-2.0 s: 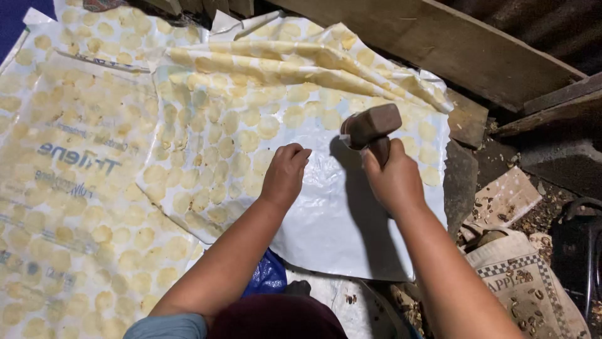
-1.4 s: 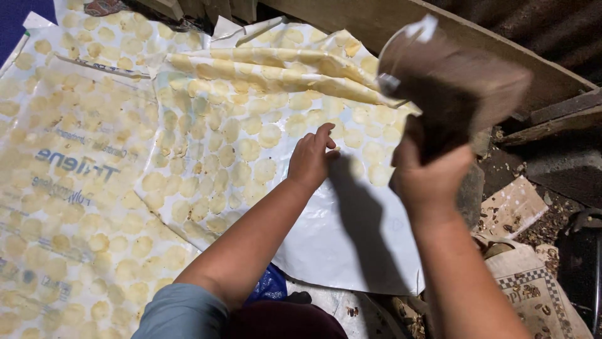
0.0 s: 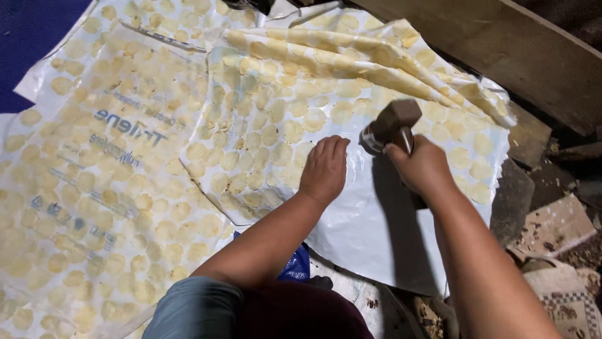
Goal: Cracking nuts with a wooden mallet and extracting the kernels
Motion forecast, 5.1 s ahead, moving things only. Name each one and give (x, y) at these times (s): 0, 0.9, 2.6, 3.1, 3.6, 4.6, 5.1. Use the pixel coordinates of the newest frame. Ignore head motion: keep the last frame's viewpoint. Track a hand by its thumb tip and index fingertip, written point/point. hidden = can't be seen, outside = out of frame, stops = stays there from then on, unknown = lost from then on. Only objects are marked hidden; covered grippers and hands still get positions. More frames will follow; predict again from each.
brown square-headed mallet: (395, 130) (459, 208) (483, 241) stops
left hand: (344, 153)/(349, 141) (363, 157)/(347, 125) unknown
right hand: (391, 149)/(409, 152) (447, 227)/(460, 236) outside outside outside outside outside

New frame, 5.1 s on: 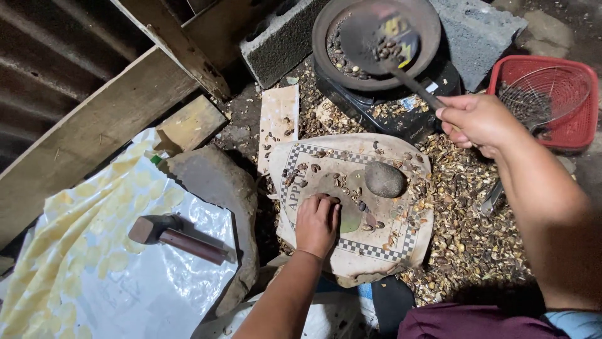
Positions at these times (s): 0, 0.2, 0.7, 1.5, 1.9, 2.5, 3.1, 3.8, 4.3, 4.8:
slotted metal spatula with wooden handle: (393, 68) (391, 68) (389, 68) (426, 34) (395, 69) (398, 46) (381, 95) stops
round grey stone: (385, 179) (385, 179) (385, 179) (385, 179) (385, 179) (385, 179) (369, 178) (359, 192) (352, 188) (334, 189)
left hand: (337, 207)/(335, 202) (337, 207)/(334, 202) (336, 207)/(332, 201) (341, 203)/(340, 194) (337, 210)/(338, 194) (335, 208)/(335, 194) (351, 205)/(345, 196) (341, 199)/(334, 197) (327, 202)/(324, 197) (325, 210)/(313, 196)
right hand: (442, 114)/(433, 108) (443, 114)/(437, 108) (445, 119)/(437, 114) (483, 86)/(480, 57) (438, 91)/(431, 84) (434, 94)/(437, 75) (359, 189)/(362, 164) (349, 201)/(351, 183) (341, 195)/(343, 178) (326, 200)/(326, 178)

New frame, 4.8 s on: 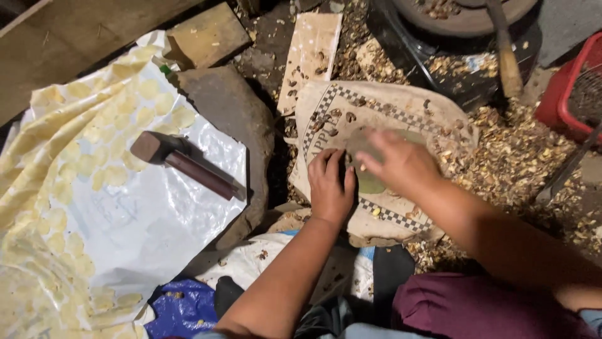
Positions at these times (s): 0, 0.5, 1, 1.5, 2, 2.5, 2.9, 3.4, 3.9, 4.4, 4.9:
round grey stone: (369, 149) (374, 147) (371, 150) (384, 146) (372, 146) (366, 150) (370, 151) (368, 142) (370, 137) (366, 145) (353, 147)
left hand: (352, 169)/(343, 151) (360, 161)/(354, 149) (352, 167)/(347, 150) (362, 160)/(356, 152) (349, 160)/(348, 153) (343, 167)/(340, 147) (350, 158)/(345, 152) (340, 159)/(339, 149) (340, 158)/(340, 148) (342, 156)/(342, 151) (342, 164)/(333, 144)
right hand: (360, 158)/(365, 134) (369, 158)/(371, 131) (362, 162)/(373, 142) (376, 152)/(387, 127) (365, 155)/(371, 135) (354, 155)/(360, 130) (366, 159)/(370, 135) (359, 148)/(368, 129) (363, 141)/(369, 123) (359, 153)/(371, 135) (347, 156)/(350, 130)

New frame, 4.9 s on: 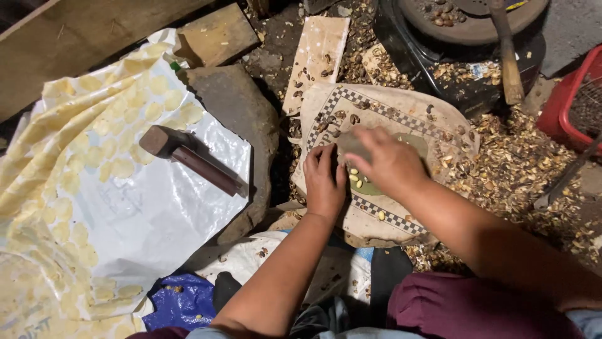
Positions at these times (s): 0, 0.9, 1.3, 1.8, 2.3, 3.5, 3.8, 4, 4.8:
round grey stone: (356, 148) (354, 148) (356, 149) (348, 143) (369, 140) (414, 138) stops
left hand: (344, 165)/(336, 145) (347, 162)/(337, 149) (338, 156)/(335, 138) (343, 172)/(327, 147) (335, 171)/(322, 145) (345, 184)/(356, 175) (361, 173)/(360, 160) (362, 166)/(364, 160) (328, 159)/(338, 159)
right hand: (349, 157)/(353, 131) (350, 159)/(353, 132) (353, 155)/(359, 136) (342, 147)/(347, 125) (365, 145)/(372, 125) (381, 167)/(382, 164) (374, 175)/(377, 164) (375, 170)/(380, 165) (385, 178)/(391, 173)

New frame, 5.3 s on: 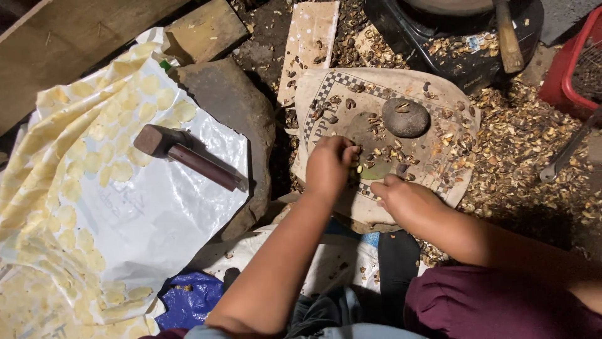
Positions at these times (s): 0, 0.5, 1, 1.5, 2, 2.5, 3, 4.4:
brown square-headed mallet: (182, 153) (182, 153) (182, 153) (182, 153) (182, 153) (182, 153) (182, 153) (195, 176)
handful of pale yellow kernels: (359, 169) (359, 169) (370, 160) (349, 145) (366, 145) (387, 144) (359, 178) hidden
left hand: (355, 150)/(348, 149) (346, 159)/(340, 157) (329, 155)/(326, 151) (325, 164)/(341, 166) (350, 184)/(347, 179) (341, 157)/(342, 162) (350, 144)/(361, 160) (112, 186)/(107, 186)
right hand: (384, 203)/(377, 194) (375, 167)/(375, 165) (372, 174)/(366, 163) (348, 150)/(346, 146) (348, 163)/(346, 160) (388, 149)/(377, 147) (371, 162)/(360, 143) (194, 194)/(210, 177)

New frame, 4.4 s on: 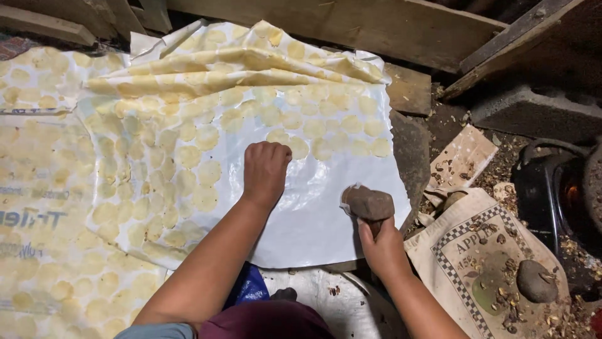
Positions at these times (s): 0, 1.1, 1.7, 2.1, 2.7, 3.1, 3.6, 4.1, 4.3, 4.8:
brown square-headed mallet: (370, 206) (349, 165) (350, 171) (360, 154) (340, 169) (349, 151) (342, 182) (365, 151) (309, 172) (391, 136)
left hand: (290, 155)/(289, 153) (294, 160)/(290, 154) (291, 169)/(281, 146) (282, 166)/(279, 162) (298, 171)/(298, 165) (272, 176)/(276, 170) (269, 174)/(275, 166) (293, 181)/(298, 156) (260, 179)/(262, 169) (291, 179)/(288, 164)
right hand: (364, 223)/(378, 215) (347, 182)/(364, 175) (345, 190)/(369, 180) (347, 173)/(368, 169) (329, 197)/(346, 204) (340, 174)/(359, 171) (337, 201)/(353, 194) (335, 184)/(344, 177) (309, 195)/(329, 181) (352, 177)/(360, 168)

